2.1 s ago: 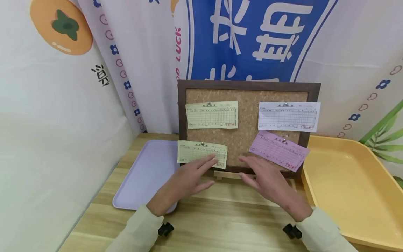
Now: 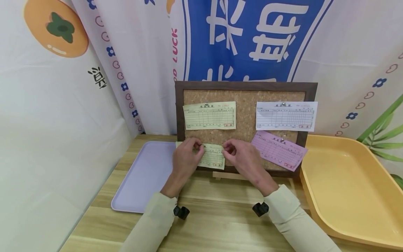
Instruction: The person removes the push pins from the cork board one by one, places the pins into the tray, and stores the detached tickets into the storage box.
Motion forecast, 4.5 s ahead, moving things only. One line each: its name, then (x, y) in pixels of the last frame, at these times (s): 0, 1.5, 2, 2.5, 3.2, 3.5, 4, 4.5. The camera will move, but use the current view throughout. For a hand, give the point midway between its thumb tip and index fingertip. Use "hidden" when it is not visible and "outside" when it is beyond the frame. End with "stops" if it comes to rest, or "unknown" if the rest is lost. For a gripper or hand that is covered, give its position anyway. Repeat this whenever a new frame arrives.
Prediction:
pale yellow ticket: (201, 155) (202, 155) (202, 156) (201, 156) (202, 156) (204, 157) (213, 156) (242, 155)
clear push pin: (201, 146) (202, 146) (202, 146) (201, 146) (203, 147) (204, 149) (196, 157) (179, 163)
left hand: (195, 145) (195, 146) (195, 146) (195, 147) (196, 148) (197, 150) (192, 155) (178, 159)
right hand: (218, 149) (220, 151) (219, 152) (219, 152) (220, 152) (222, 153) (234, 156) (269, 156)

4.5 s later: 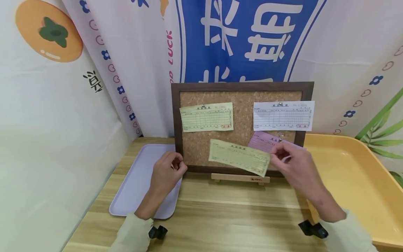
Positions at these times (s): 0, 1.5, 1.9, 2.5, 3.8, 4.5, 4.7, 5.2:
pale yellow ticket: (239, 157) hidden (346, 193) (330, 201) stops
pink ticket: (270, 145) (270, 145) (270, 145) (270, 145) (270, 145) (270, 145) (270, 145) (276, 153)
clear push pin: (177, 166) (159, 173) (160, 175) (160, 175) (166, 180) stops
left hand: (176, 162) (159, 174) (159, 176) (160, 176) (214, 169) (259, 158) (266, 153) (275, 143)

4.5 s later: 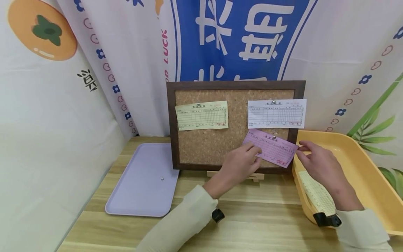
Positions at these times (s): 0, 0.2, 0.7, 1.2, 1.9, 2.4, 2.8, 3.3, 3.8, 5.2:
left hand: (254, 156) (261, 151) (269, 141) (269, 139) stops

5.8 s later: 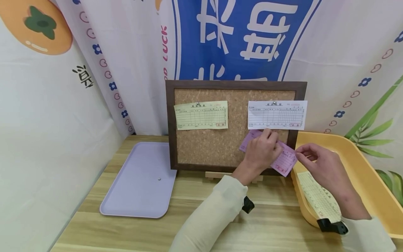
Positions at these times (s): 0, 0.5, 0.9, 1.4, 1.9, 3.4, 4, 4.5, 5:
pink ticket: (269, 152) (275, 156) (291, 164) (313, 174) hidden (328, 203) stops
clear push pin: (277, 143) (277, 148) (262, 157) (236, 159) (192, 163) (151, 174) hidden hidden hidden
left hand: (269, 143) (271, 150) (258, 156) (230, 159) (190, 162) (151, 174) (166, 159) (180, 143) (189, 126)
right hand: (291, 154) (298, 159) (315, 169) (344, 180) unknown

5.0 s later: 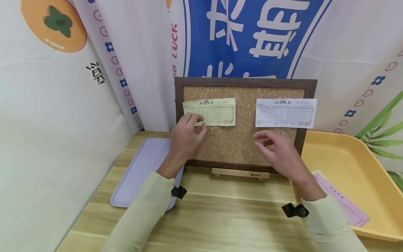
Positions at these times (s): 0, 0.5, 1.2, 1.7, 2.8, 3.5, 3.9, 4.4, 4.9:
left hand: (197, 122) (203, 108) (202, 101) stops
right hand: (249, 140) (236, 129) (230, 123) (227, 125) stops

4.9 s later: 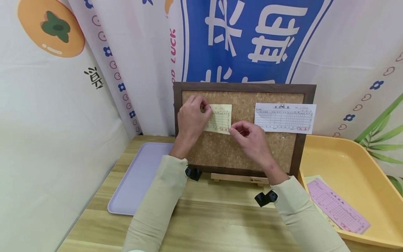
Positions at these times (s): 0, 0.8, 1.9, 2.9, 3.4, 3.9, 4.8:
pale yellow ticket: (207, 118) (208, 119) (208, 119) (208, 120) (211, 124) (213, 126) (228, 135)
clear push pin: (206, 106) (206, 107) (207, 107) (207, 108) (207, 114) (205, 119) (195, 131)
left hand: (200, 107) (201, 106) (201, 107) (202, 109) (200, 114) (197, 119) (186, 132)
right hand: (224, 130) (224, 131) (225, 131) (226, 132) (230, 134) (232, 137) (249, 146)

